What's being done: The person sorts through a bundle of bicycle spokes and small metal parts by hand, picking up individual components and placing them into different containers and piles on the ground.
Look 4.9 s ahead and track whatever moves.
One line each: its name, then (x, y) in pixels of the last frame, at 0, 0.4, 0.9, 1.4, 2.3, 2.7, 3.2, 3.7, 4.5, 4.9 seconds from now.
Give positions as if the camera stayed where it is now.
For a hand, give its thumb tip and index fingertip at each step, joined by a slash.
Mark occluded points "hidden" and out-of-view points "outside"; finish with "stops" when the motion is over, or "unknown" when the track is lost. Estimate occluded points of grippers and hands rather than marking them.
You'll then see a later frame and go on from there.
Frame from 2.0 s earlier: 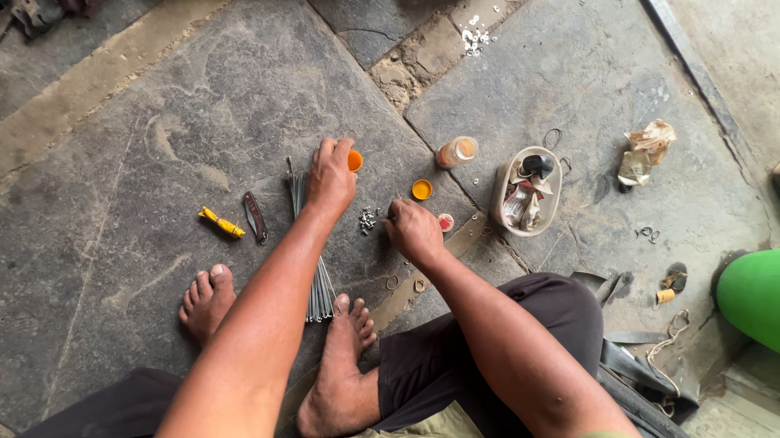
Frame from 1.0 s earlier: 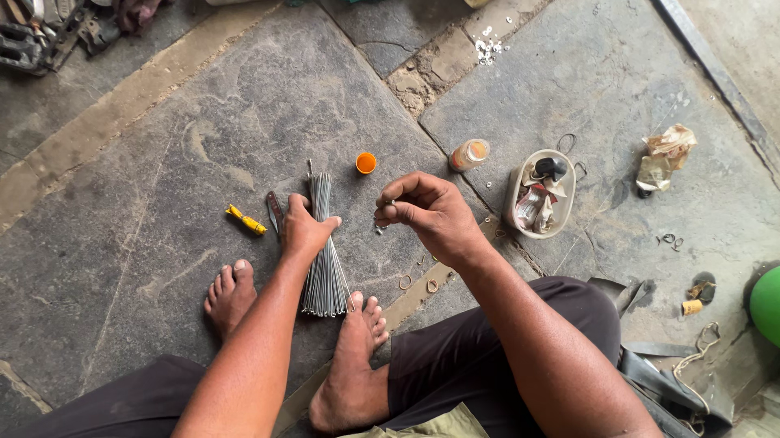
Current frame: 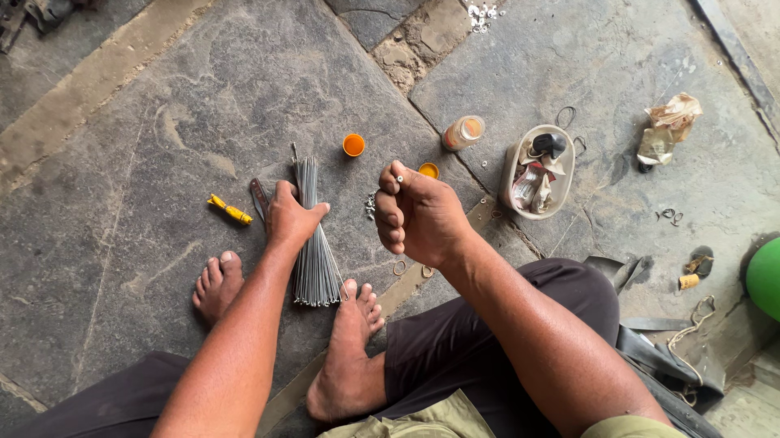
bundle of metal bicycle spokes: (312, 234) (310, 232) (337, 237) (324, 239) (319, 239) (320, 237) (306, 237) (307, 242) (326, 231) (326, 229)
left hand: (326, 207)/(294, 191) (324, 202)/(298, 198) (360, 198)/(348, 198) (356, 206)/(345, 199) (360, 204)/(352, 205) (350, 202)/(348, 202) (338, 219)/(332, 220) (343, 216)/(339, 217) (358, 198)/(353, 197) (358, 199)/(351, 196)
right hand: (401, 161)/(395, 190) (397, 185)/(408, 184) (373, 177)/(366, 160) (378, 179)/(375, 183) (380, 180)/(381, 189) (383, 185)/(386, 195) (398, 203)/(398, 199) (399, 198)/(403, 197) (397, 163)/(390, 161) (394, 164)/(386, 169)

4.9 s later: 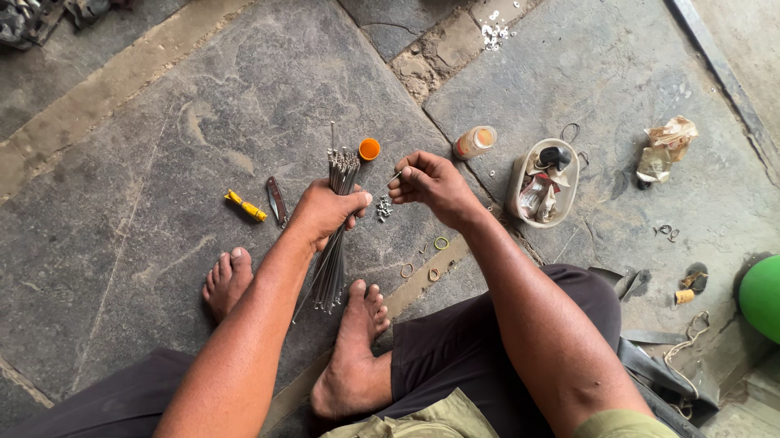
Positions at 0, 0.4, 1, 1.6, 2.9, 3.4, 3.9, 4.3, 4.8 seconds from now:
small silver spoke nipple: (399, 174) (401, 182) (418, 163) (407, 161) (399, 156) stops
small silver spoke nipple: hidden hidden hidden hidden (414, 181) (413, 183) (410, 193) stops
left hand: (368, 199)/(361, 196) (371, 205)/(363, 206) (359, 201)/(353, 203) (353, 198)/(348, 202) (380, 205)/(376, 207) (381, 205)/(376, 204) (379, 213)/(373, 215) stops
right hand: (406, 166)/(398, 170) (399, 176)/(407, 197) (425, 157)/(414, 149) (410, 166)/(407, 132) (420, 178)/(415, 170) (422, 178)/(416, 178) (413, 187)/(418, 207) (408, 188)/(414, 202) (409, 186)/(422, 210)

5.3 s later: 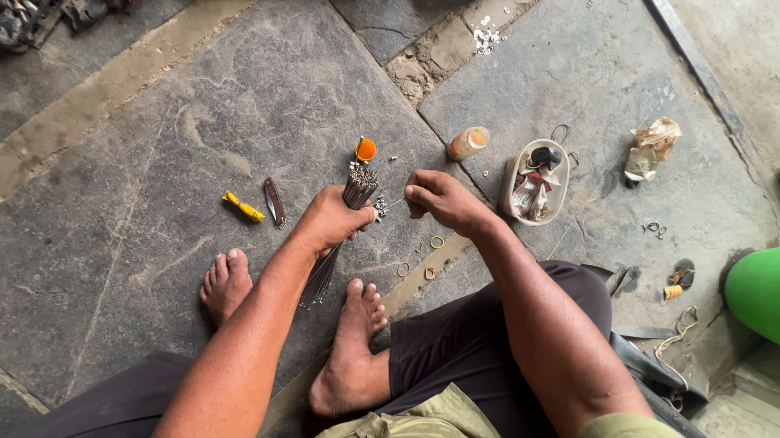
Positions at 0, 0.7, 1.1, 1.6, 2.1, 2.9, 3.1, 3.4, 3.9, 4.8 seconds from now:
small silver spoke nipple: (405, 196) (404, 194) (403, 193) (414, 182) (411, 169) (405, 149) stops
left hand: (374, 214)/(368, 217) (374, 213)/(370, 217) (371, 213)/(366, 217) (368, 214)/(362, 219) (356, 209)/(353, 216) (358, 210)/(354, 214) (365, 205)/(362, 208) stops
right hand: (406, 188)/(411, 203) (406, 183)/(408, 195) (405, 189)/(401, 190) (418, 182)/(410, 178) (416, 177)/(415, 163) (395, 178)/(386, 172) (397, 171)/(390, 170) (402, 172)/(393, 172) (403, 172)/(395, 172) (395, 182)/(388, 186)

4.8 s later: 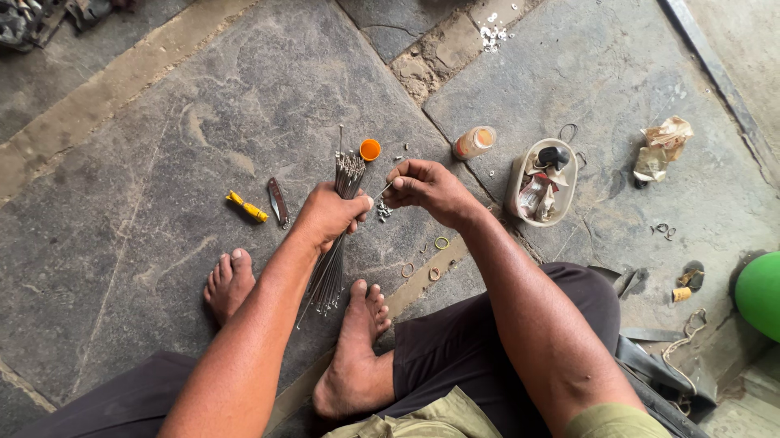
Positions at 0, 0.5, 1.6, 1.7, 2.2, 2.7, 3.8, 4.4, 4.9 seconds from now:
bundle of metal bicycle spokes: (336, 229) (331, 231) (325, 239) (325, 239) (324, 241) (326, 243) (323, 243) (333, 240) (335, 237)
small silver spoke nipple: (391, 183) (411, 170) (393, 177) (391, 178) (393, 167) (397, 167) (390, 159) stops
left hand: (370, 202)/(364, 205) (363, 201)/(358, 203) (354, 208)/(350, 210) (353, 208)/(351, 210) (353, 209)/(352, 213) (355, 209)/(353, 216) (352, 210)/(349, 216) (362, 208)/(358, 212) (363, 205)/(360, 208)
right hand: (396, 177)/(390, 181) (419, 167)/(410, 166) (391, 180)/(389, 173) (390, 182)/(387, 176) (405, 170)/(391, 155) (404, 167)/(392, 163) (398, 200)/(391, 197) (392, 175)/(386, 176) (394, 175)/(387, 177)

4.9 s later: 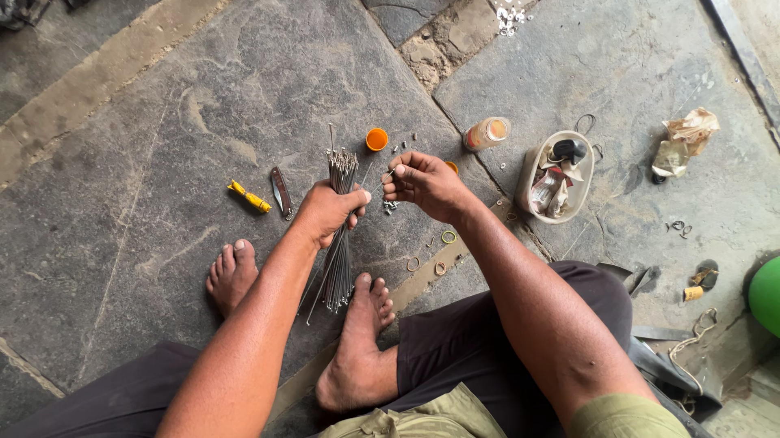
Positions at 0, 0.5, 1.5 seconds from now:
small silver spoke nipple: (392, 173) (390, 178) (425, 154)
left hand: (368, 196)/(364, 199) (367, 199)/(363, 202) (352, 200)/(349, 208)
right hand: (400, 166)/(392, 168) (394, 171)/(390, 177) (394, 199)/(393, 199)

